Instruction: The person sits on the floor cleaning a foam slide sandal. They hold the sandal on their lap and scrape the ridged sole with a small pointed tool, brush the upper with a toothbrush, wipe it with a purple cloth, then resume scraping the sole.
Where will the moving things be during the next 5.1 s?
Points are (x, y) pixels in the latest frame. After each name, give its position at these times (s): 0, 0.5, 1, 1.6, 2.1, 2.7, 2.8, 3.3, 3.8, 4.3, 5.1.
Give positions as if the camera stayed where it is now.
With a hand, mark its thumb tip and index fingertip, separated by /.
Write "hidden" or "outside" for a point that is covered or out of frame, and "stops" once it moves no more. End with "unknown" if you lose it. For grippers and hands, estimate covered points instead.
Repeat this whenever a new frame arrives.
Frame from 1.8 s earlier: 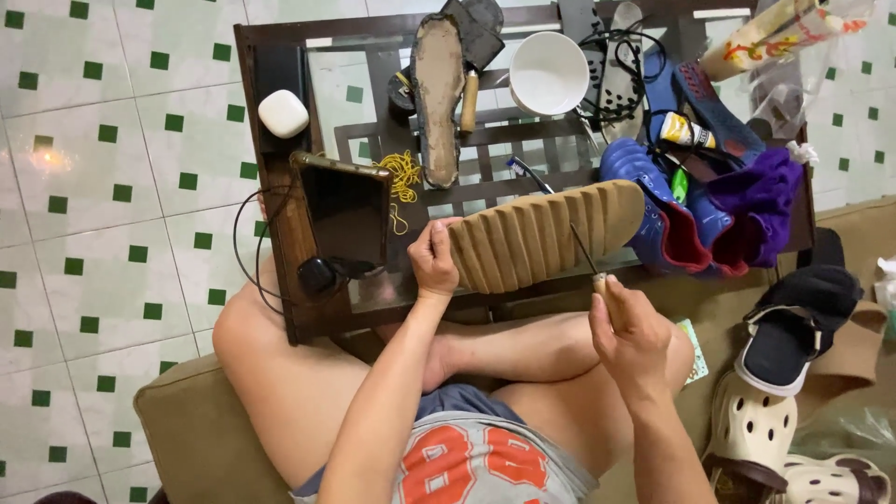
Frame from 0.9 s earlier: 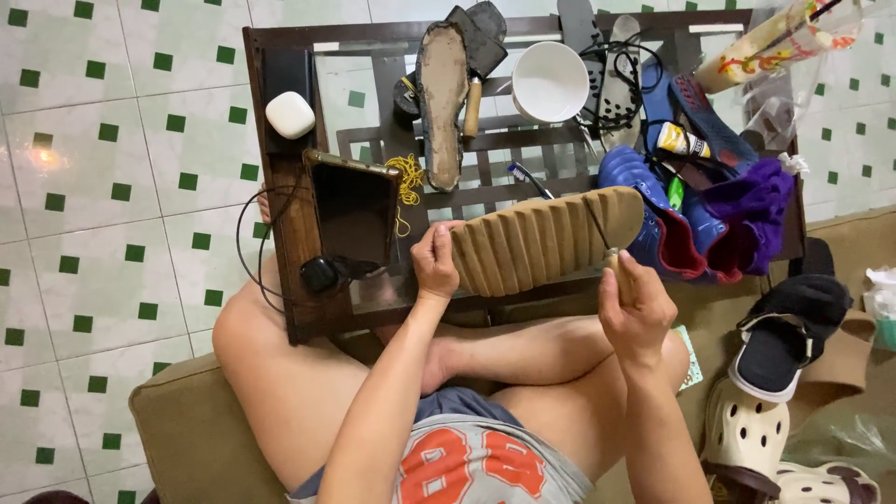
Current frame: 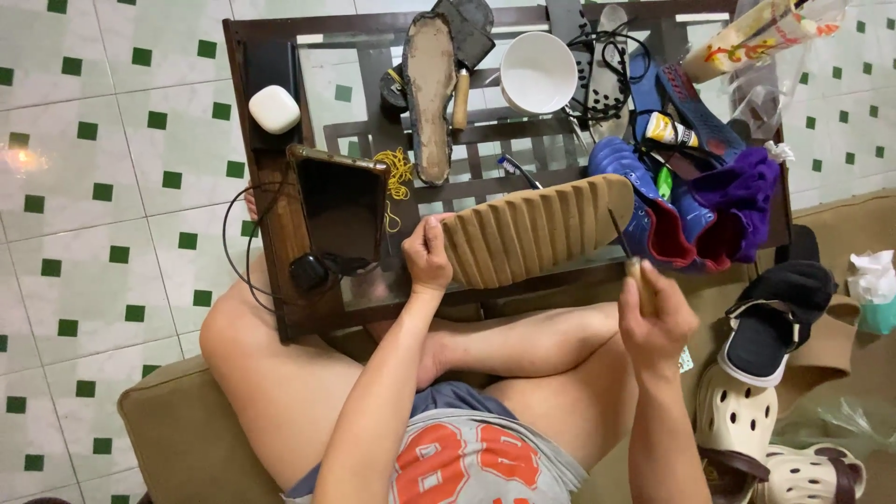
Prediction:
tan foam slide sandal: (535, 232) (530, 234) (540, 231) (533, 221) (535, 221) (549, 234) (551, 235) (556, 230) (551, 229) (541, 226) (541, 233)
wooden-handled pointed awl: (631, 262) (615, 293) (626, 333) (490, 284) (512, 320) (595, 341) (599, 341) (563, 316) (510, 267) (508, 310) (557, 300)
left hand: (430, 222)/(455, 219) (426, 221)/(452, 218) (452, 222)/(465, 221) (438, 225)/(457, 209) (442, 226)/(459, 216) (442, 221)/(464, 213) (442, 222)/(464, 214) (450, 221)/(468, 229) (446, 218)/(461, 239) (438, 216)/(446, 246) (443, 221)/(452, 245)
right hand: (630, 281)/(641, 263) (613, 308)/(621, 293) (623, 351)/(640, 340) (489, 302)/(496, 283) (515, 346)/(521, 321) (592, 361)/(609, 346) (596, 361)/(615, 347) (565, 337)/(575, 317) (509, 289)/(511, 266) (508, 336)/(510, 305) (553, 327)/(570, 296)

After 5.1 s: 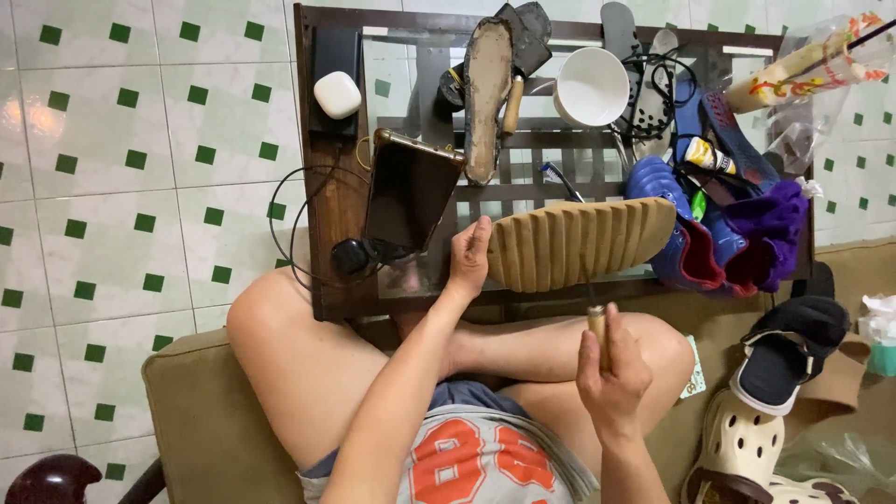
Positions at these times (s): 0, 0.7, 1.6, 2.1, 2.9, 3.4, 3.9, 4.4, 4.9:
wooden-handled pointed awl: (595, 311) (623, 180) (572, 158) (598, 184) stops
white and blue toothbrush: (570, 188) (570, 188) (570, 188) (655, 170) (588, 304) (581, 311) (566, 320) (608, 291) (608, 303)
left hand: (483, 223)/(487, 248) (488, 224)/(490, 257) (485, 225)/(487, 260) (509, 249)/(493, 260) (540, 296)/(506, 284) (539, 298)/(503, 290) (531, 293)/(509, 293) (524, 313)/(519, 302) (538, 307)/(525, 303)
right hand: (590, 336)/(612, 307) (637, 201)/(638, 179) (566, 197)/(581, 188) (647, 164)/(661, 169) (571, 298)/(570, 305) (568, 304)/(558, 316) (554, 313)/(544, 317) (602, 287)/(594, 291) (598, 298)/(588, 301)

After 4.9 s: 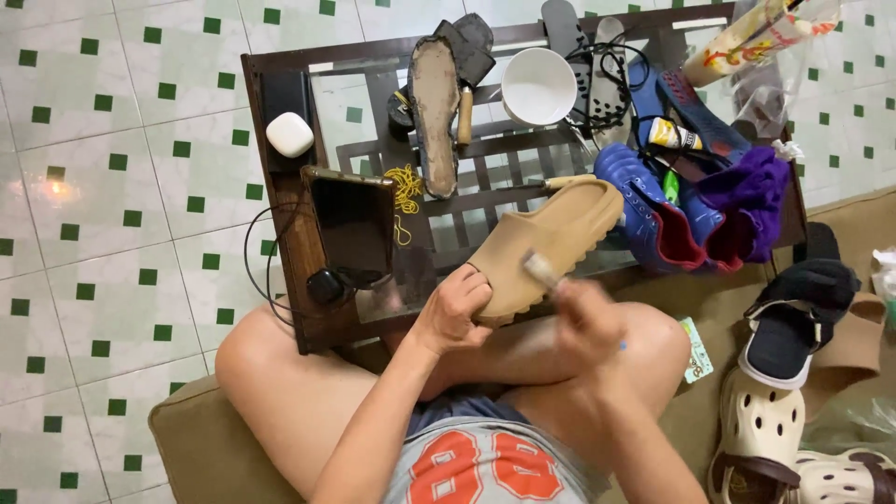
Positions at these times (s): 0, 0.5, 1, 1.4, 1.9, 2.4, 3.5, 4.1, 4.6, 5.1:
white and blue toothbrush: (573, 298) (580, 287) (624, 254) (626, 249) (659, 239) (596, 132) (591, 251) (556, 309) (526, 322) (570, 306)
left hand: (499, 311)/(484, 309) (502, 309)/(484, 306) (499, 306)/(482, 306) (509, 304)/(477, 306) (511, 305)/(479, 302) (494, 304)/(487, 306) (492, 261)/(468, 253) (466, 250)/(490, 239) (460, 242)/(491, 235) (445, 239)/(499, 237)
right hand: (563, 294)/(554, 299) (573, 282)/(562, 286) (618, 246)/(608, 255) (620, 240)/(611, 249) (644, 243)/(654, 207) (599, 140)/(603, 134) (591, 262)/(592, 251) (566, 321)/(565, 307) (541, 330)/(525, 319) (577, 319)/(573, 303)

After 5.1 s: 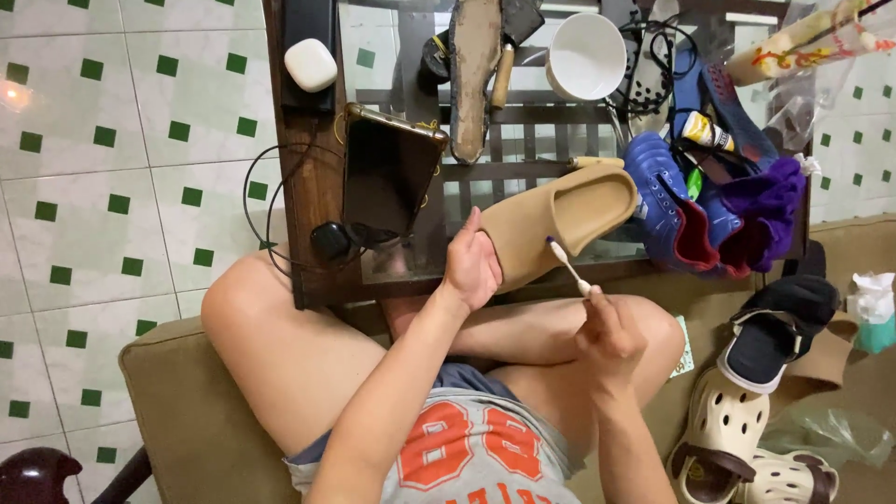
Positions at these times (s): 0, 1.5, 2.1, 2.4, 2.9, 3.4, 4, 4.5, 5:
tan foam slide sandal: (553, 227) (565, 226) (563, 223) (563, 227) (557, 229) (558, 227) (556, 228) (544, 250) (545, 247)
white and blue toothbrush: (588, 290) (571, 304) (618, 276) (601, 283) (613, 290) (562, 312) (599, 298) (645, 259) (673, 221)
left hand: (472, 204)/(524, 210) (477, 178)/(527, 208) (473, 179)/(525, 206) (473, 183)/(523, 211) (483, 214)/(534, 215) (507, 266)/(536, 248) (539, 320)/(532, 299) (533, 329)/(504, 329) (542, 321)/(507, 321)
right hand: (593, 303)/(592, 287) (575, 316)/(571, 303) (619, 284)/(619, 277) (613, 285)/(592, 276) (625, 309)/(619, 298) (568, 332)/(568, 313) (613, 328)/(605, 311) (651, 281)/(644, 270) (672, 233)/(672, 228)

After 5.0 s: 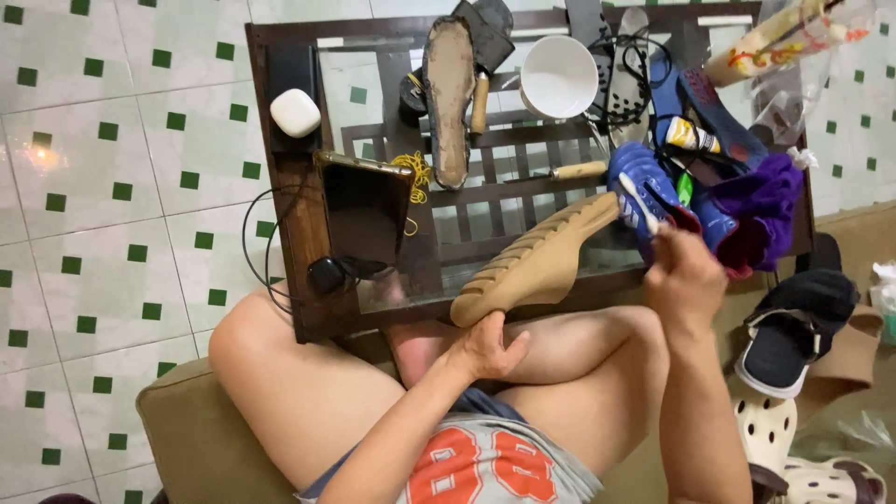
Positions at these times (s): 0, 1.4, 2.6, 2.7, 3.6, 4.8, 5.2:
tan foam slide sandal: (533, 263) (528, 247) (537, 253) (535, 252) (534, 252) (529, 236) (530, 235)
white and blue toothbrush: (655, 228) (582, 271) (589, 296) (635, 266) (522, 307) (591, 297) (570, 290)
left hand: (537, 337)/(502, 340) (515, 295)/(479, 301) (519, 303)/(494, 314) (520, 305)/(496, 316) (515, 312)/(503, 301) (506, 295)/(485, 292) (492, 258)/(478, 285)
right hand: (657, 240)/(656, 235) (595, 291)/(587, 279) (603, 318)/(590, 298) (635, 288)/(632, 272) (538, 341)/(532, 307) (599, 311)/(597, 300) (589, 302)/(576, 291)

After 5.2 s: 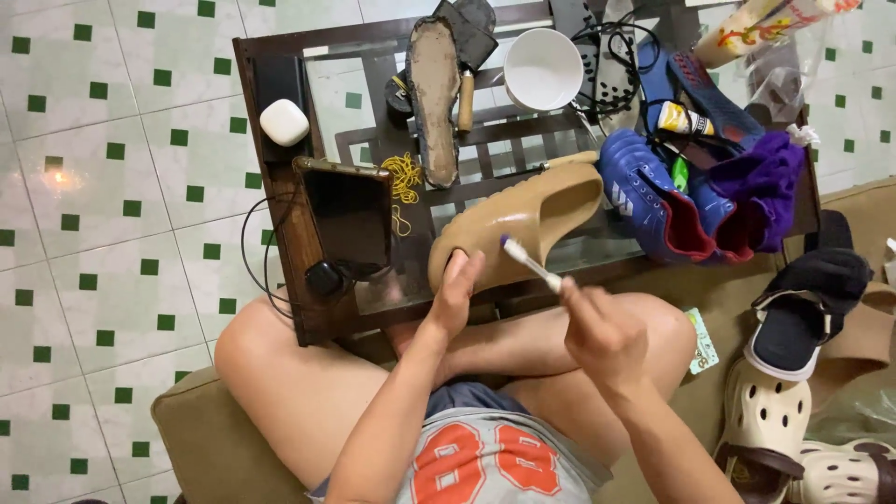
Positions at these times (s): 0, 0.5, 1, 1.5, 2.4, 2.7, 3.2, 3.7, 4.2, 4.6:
tan foam slide sandal: (515, 230) (510, 232) (513, 233) (525, 239) (523, 240) (520, 246) (534, 250) (517, 259) stops
white and blue toothbrush: (556, 283) (544, 281) (536, 274) (516, 293) (555, 296) (579, 290) (565, 305) (566, 284) (609, 260) (572, 284)
left hand: (477, 254)/(467, 282) (447, 236)/(462, 276) (442, 245)/(468, 281) (452, 267)/(498, 277) (418, 243)/(477, 244) (426, 251)/(482, 255) (516, 326)/(500, 321) (515, 323)/(482, 326) (512, 317)/(483, 328) (512, 314)/(491, 312)
right hand: (575, 293)/(561, 283) (575, 291)/(549, 278) (565, 287)/(540, 276) (521, 305)/(516, 288) (563, 309)/(557, 292) (586, 305)/(585, 290) (579, 327)/(571, 309) (573, 311)/(573, 290) (610, 278)/(606, 266) (576, 303)/(571, 294)

